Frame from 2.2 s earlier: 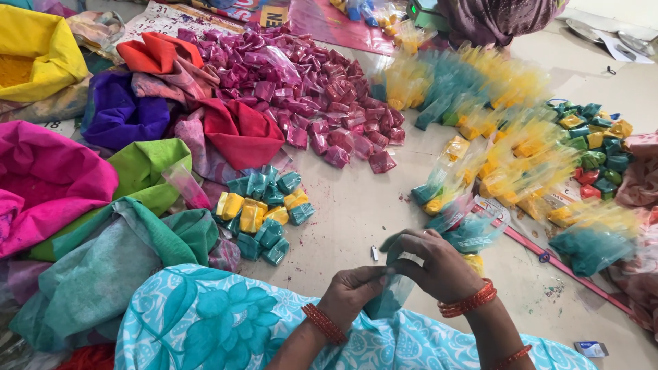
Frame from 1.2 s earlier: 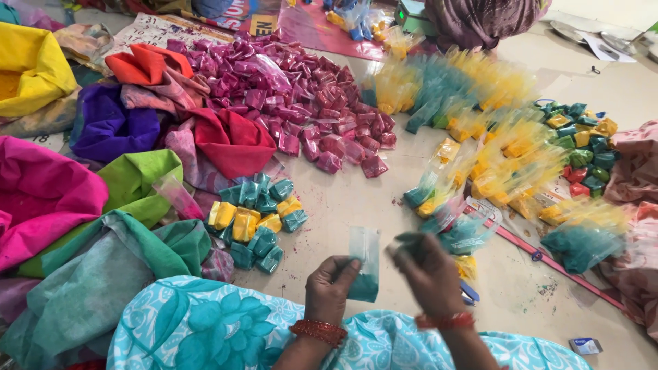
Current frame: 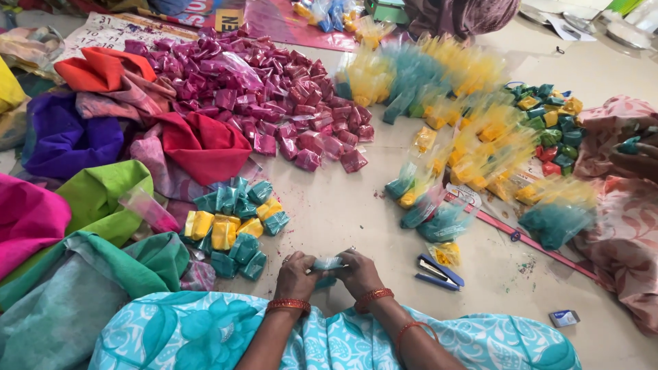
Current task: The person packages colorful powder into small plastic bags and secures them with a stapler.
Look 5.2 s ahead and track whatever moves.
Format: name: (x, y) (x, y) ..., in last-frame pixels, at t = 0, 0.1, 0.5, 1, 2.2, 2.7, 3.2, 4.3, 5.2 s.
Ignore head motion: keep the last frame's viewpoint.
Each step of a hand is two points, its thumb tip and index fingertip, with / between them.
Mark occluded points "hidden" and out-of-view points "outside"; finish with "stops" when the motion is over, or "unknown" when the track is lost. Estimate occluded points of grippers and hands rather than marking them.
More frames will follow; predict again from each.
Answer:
small plastic bag of teal powder: (326, 271) (328, 274) (330, 271) (329, 275) (335, 279) (331, 270) (331, 286) stops
right hand: (329, 273)/(336, 263) (341, 270)/(338, 261) (337, 274)/(345, 269) (342, 274)/(343, 267) (347, 282)/(346, 275) (338, 275)/(339, 267) (341, 266)/(340, 260) (344, 267)/(342, 258) (347, 269)/(347, 263)

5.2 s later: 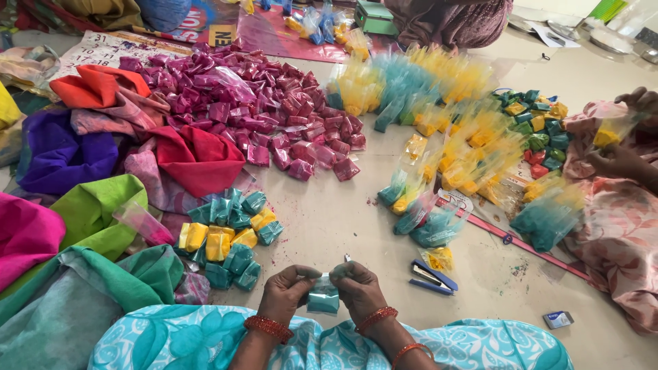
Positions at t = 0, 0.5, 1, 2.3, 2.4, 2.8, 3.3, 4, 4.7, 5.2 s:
small plastic bag of teal powder: (323, 297) (317, 296) (319, 297) (318, 298) (321, 298) (323, 298) (325, 296) (328, 291) (256, 234) (233, 222)
blue stapler: (433, 277) (433, 277) (433, 277) (433, 277) (433, 277) (410, 275) (349, 278) (331, 282) (388, 276) (423, 289)
small plastic bag of yellow powder: (438, 258) (438, 258) (438, 258) (438, 258) (438, 258) (438, 258) (438, 258) (438, 258) (438, 258) (419, 246)
left hand: (311, 278)/(317, 273) (312, 283)/(309, 275) (313, 284)/(314, 277) (310, 295)/(313, 290) (309, 294)/(312, 289) (313, 294)/(313, 289) (316, 295)/(316, 288) (319, 294)/(321, 285) (263, 253)/(243, 241) (309, 296)/(307, 290)
right hand: (337, 278)/(337, 272) (339, 280)/(331, 278) (331, 286)/(328, 279) (326, 296)/(329, 293) (356, 293)/(359, 291) (420, 279)/(420, 270) (353, 295)/(358, 273) (335, 296)/(327, 277) (381, 292)/(389, 261) (429, 229)/(432, 228)

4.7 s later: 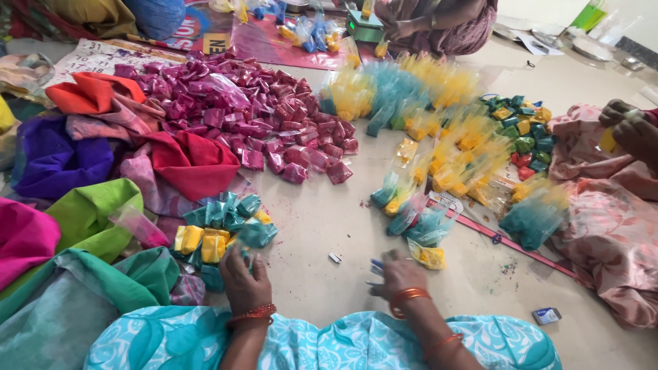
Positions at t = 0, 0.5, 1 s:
small plastic bag of teal powder: (252, 236) (228, 225) (228, 225)
blue stapler: (380, 274) (414, 287) (414, 287)
small plastic bag of yellow powder: (429, 256) (410, 246) (330, 284)
left hand: (258, 254)/(239, 243) (304, 296)/(302, 290) (301, 294)/(300, 286)
right hand: (374, 291)/(382, 260) (419, 229)/(422, 228) (335, 281)/(339, 267)

